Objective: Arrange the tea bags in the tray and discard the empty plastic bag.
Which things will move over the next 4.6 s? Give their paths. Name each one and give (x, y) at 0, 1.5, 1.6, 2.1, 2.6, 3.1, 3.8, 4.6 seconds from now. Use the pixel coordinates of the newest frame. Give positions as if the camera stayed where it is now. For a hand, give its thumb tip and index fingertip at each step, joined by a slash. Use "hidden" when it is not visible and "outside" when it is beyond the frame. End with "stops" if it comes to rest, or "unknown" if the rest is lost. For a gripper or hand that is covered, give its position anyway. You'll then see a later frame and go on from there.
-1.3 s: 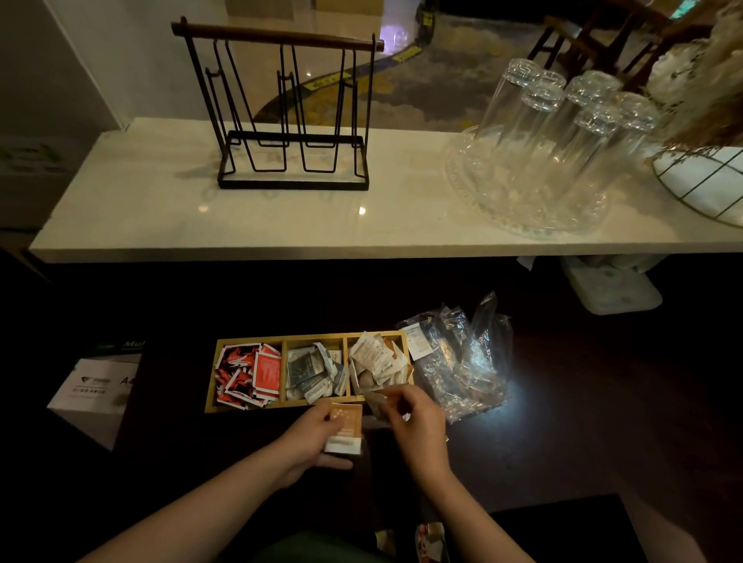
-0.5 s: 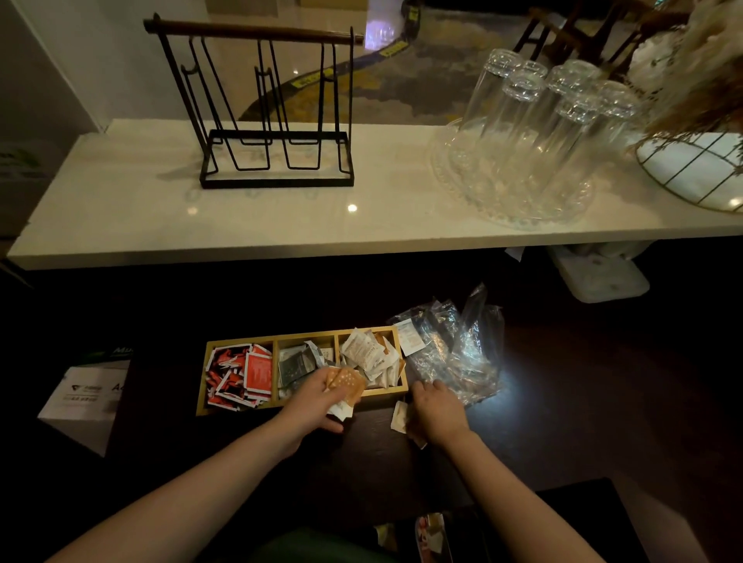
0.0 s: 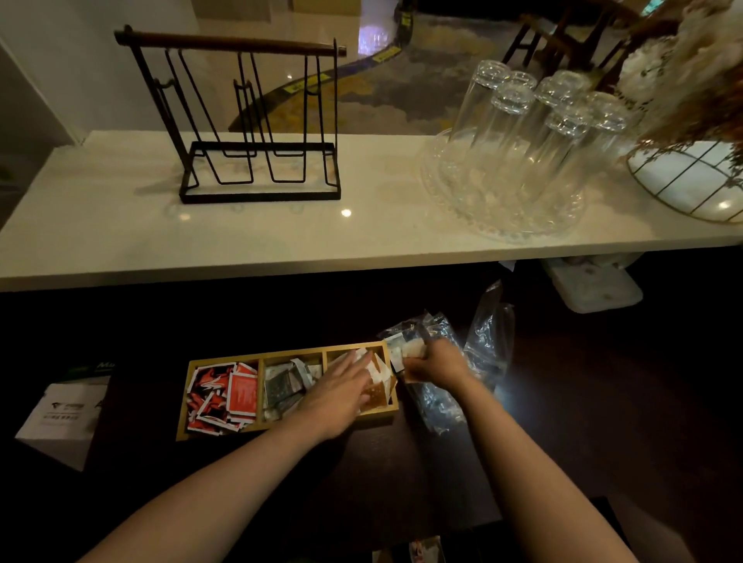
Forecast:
left hand: (369, 392)/(371, 375) (348, 384)/(341, 352) (349, 383)/(342, 346) (352, 379)/(335, 353) (358, 411)/(342, 365) (370, 398)/(365, 354) (366, 403)/(370, 356) (362, 400)/(365, 363)
right hand: (404, 363)/(412, 357) (356, 370)/(358, 368) (353, 367)/(355, 376) (352, 360)/(364, 340) (352, 353)/(356, 353) (384, 339)/(373, 338) (388, 390)/(385, 376) (379, 398)/(376, 381)

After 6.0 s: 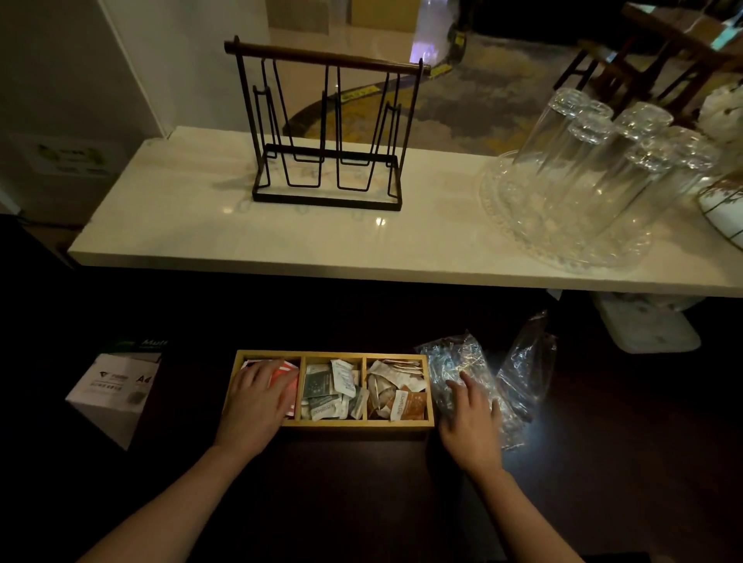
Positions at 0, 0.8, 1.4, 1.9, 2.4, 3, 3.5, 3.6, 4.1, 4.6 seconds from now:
large clear plastic bag: (467, 383) (400, 345) (374, 386) (381, 383) (352, 386) (321, 392) (317, 403) (318, 410) (313, 386) (304, 328)
small clear plastic bag: (526, 367) (526, 367) (522, 361) (388, 342) (352, 359) (323, 365) hidden hidden hidden hidden
left hand: (292, 381)/(290, 380) (410, 374)/(408, 366) (350, 350)/(361, 363) (349, 340)/(366, 358) (333, 348)/(346, 350) (294, 339)/(312, 330) (312, 364)/(316, 354) (295, 362)/(315, 356) (313, 407)/(314, 362) (307, 378)/(302, 332)
right hand: (443, 418)/(451, 383) (403, 384)/(391, 364) (500, 381)/(496, 352) (399, 402)/(375, 360) (382, 373)/(361, 341) (341, 364)/(352, 339) (359, 379)/(350, 363) (367, 378)/(364, 386) (362, 345)/(356, 378) (284, 377)/(287, 370)

